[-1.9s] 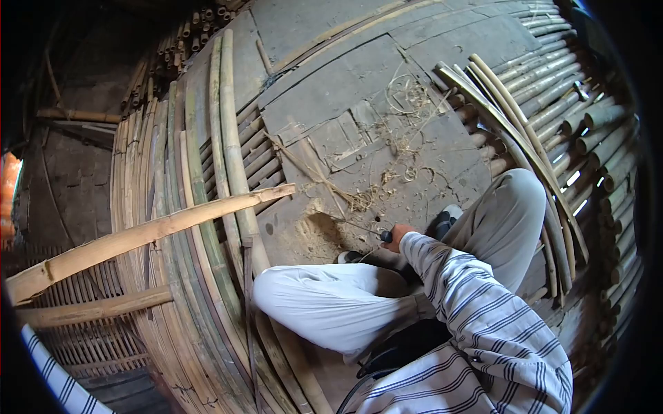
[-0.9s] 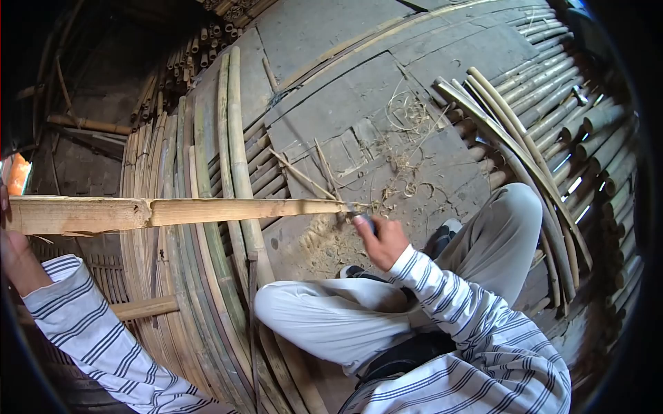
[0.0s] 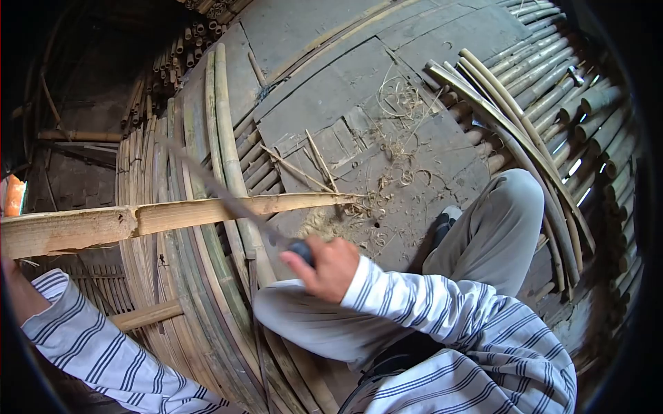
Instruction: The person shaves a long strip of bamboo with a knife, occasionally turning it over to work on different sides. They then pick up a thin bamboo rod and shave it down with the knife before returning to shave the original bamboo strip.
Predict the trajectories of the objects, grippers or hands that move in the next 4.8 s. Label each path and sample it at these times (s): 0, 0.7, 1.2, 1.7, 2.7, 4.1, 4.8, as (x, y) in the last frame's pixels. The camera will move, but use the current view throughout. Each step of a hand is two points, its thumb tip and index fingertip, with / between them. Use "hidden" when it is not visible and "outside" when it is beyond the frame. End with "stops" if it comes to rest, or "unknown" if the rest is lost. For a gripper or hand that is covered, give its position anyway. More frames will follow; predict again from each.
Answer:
long flat bamboo strip: (176, 215) (184, 215) (184, 216) (199, 213) (209, 210) (207, 208) (338, 180)
long knife with dark handle: (247, 213) (291, 198) (311, 193) (325, 197) (341, 209) (379, 138) (411, 161)
right hand: (289, 256)/(312, 256) (320, 232)/(340, 240) (330, 219)/(347, 230) (339, 224)/(353, 230) (347, 219)/(359, 230) (364, 182)/(373, 192) (411, 145)/(402, 153)

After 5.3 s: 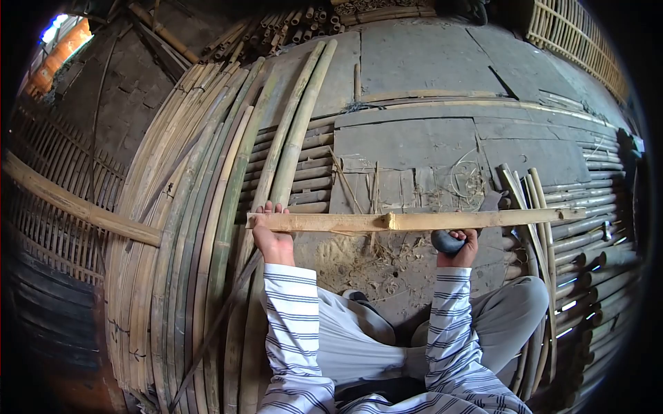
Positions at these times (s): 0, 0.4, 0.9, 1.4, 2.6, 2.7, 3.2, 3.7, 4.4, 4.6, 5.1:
long flat bamboo strip: (414, 221) (440, 218) (441, 221) (386, 220) (277, 171) (274, 171) (284, 170) (289, 170) (307, 165) (302, 164) (318, 159)
long knife with dark handle: (471, 230) (473, 231) (467, 235) (433, 237) (404, 223) (400, 225) (396, 219) (391, 214) (405, 224) (391, 212) (407, 223)
left hand: (254, 212)/(261, 207) (256, 213)/(260, 206) (258, 202)/(261, 199) (201, 190)/(225, 203) (95, 59)/(113, 56) (91, 62)/(108, 59) (105, 40)/(115, 50) (107, 38)/(136, 21) (111, 20)/(125, 39) (102, 31)/(114, 50) (133, 11)/(128, 35)
right hand: (465, 224)/(465, 225) (465, 226)/(463, 217) (462, 222)/(457, 222) (419, 227)/(411, 230) (407, 244)/(403, 260) (402, 243)/(399, 256) (402, 244)/(401, 257) (398, 246)/(397, 258) (406, 247)/(406, 263) (398, 243)/(395, 254) (408, 245)/(405, 258)

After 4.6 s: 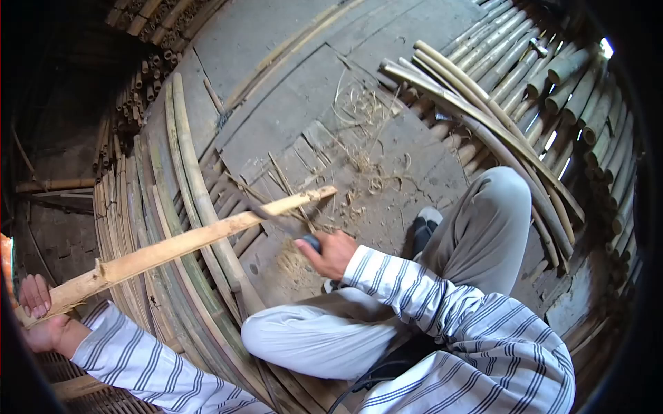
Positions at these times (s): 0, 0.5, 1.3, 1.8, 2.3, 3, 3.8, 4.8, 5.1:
long flat bamboo strip: (174, 247) (169, 245) (176, 255) (235, 238) (262, 142) (232, 26) hidden (29, 296) (30, 313)
long knife with dark handle: (275, 218) (305, 208) (329, 201) (397, 119) outside outside hidden hidden hidden
right hand: (298, 244)/(314, 247) (317, 230)/(333, 236) (328, 214)/(341, 229) (344, 155)/(352, 163) (390, 21)/(415, 27) (260, 70)/(303, 43) unknown

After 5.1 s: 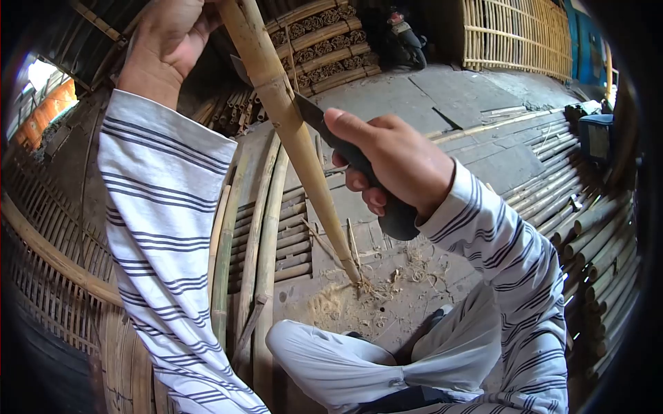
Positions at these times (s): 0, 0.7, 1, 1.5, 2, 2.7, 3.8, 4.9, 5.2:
long flat bamboo strip: (296, 140) (293, 142) (289, 150) (258, 179) (262, 182) (265, 190) (253, 225) (255, 231) (254, 233)
long knife with dark handle: (323, 126) (342, 203) (323, 165) (322, 226) (321, 230) (353, 269) (312, 246) (341, 267) (317, 247)
left hand: outside outside outside outside/(165, 28) outside/(174, 19) outside/(172, 21) (116, 62)/(110, 86) (116, 69)/(109, 95) (113, 72)/(105, 99)
right hand: (330, 110)/(348, 162) (352, 203)/(358, 244) (347, 180)/(346, 223) (344, 255)/(358, 278) (343, 256)/(356, 279) (356, 277)/(364, 297) (333, 281)/(340, 299) (354, 291)/(364, 308) (339, 284)/(348, 297)

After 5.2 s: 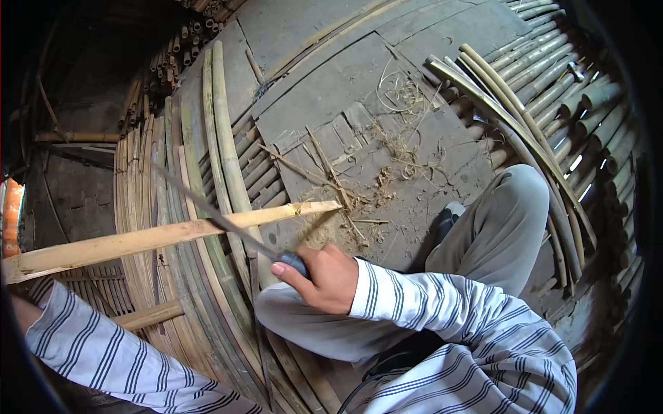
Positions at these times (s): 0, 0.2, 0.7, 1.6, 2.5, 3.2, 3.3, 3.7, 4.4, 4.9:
long flat bamboo strip: (171, 235) (170, 237) (172, 232) (167, 256) (144, 281) (163, 286) (165, 285) (163, 282) (172, 280) (174, 290)
long knife with dark handle: (233, 228) (306, 236) (212, 224) (286, 230) (271, 241) (249, 250) (225, 254) (310, 225) (256, 242) (249, 257)
right hand: (278, 271)/(304, 273) (318, 255)/(332, 262) (270, 267)/(300, 275) (317, 258)/(339, 264) (301, 268)/(328, 272) (282, 280)/(308, 278) (274, 288)/(301, 285) (319, 239)/(341, 251) (293, 270)/(316, 275) (286, 284)/(309, 282)

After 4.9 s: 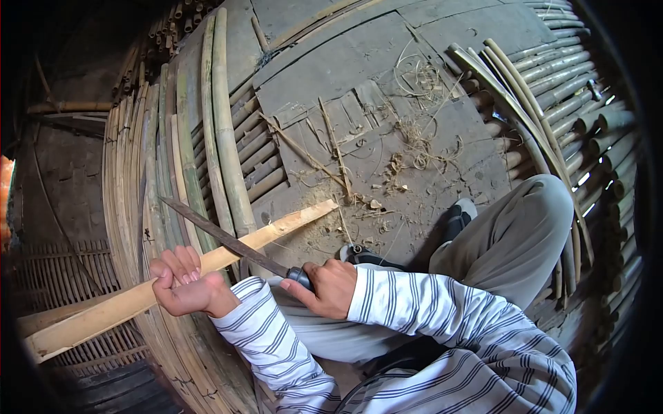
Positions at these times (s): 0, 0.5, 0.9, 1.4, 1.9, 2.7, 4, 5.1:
long flat bamboo strip: (153, 292) (153, 282) (154, 294) (155, 284) (151, 294) (158, 283) (131, 251) (143, 241)
long knife with dark handle: (243, 249) (263, 225) (269, 230) (285, 218) (282, 225) (315, 212) (311, 204) (341, 210)
left hand: (163, 267)/(172, 284) (167, 269)/(172, 277) (174, 289)/(173, 291) (178, 279)/(176, 282) (179, 286)/(175, 285) (179, 284)/(174, 283) (130, 249)/(167, 235) (140, 242)/(181, 225)
right hand: (287, 285)/(313, 280) (304, 260)/(328, 270) (307, 262)/(332, 268) (311, 247)/(331, 258) (311, 254)/(332, 260) (329, 233)/(348, 245) (333, 229)/(354, 226) (352, 227)/(371, 232)

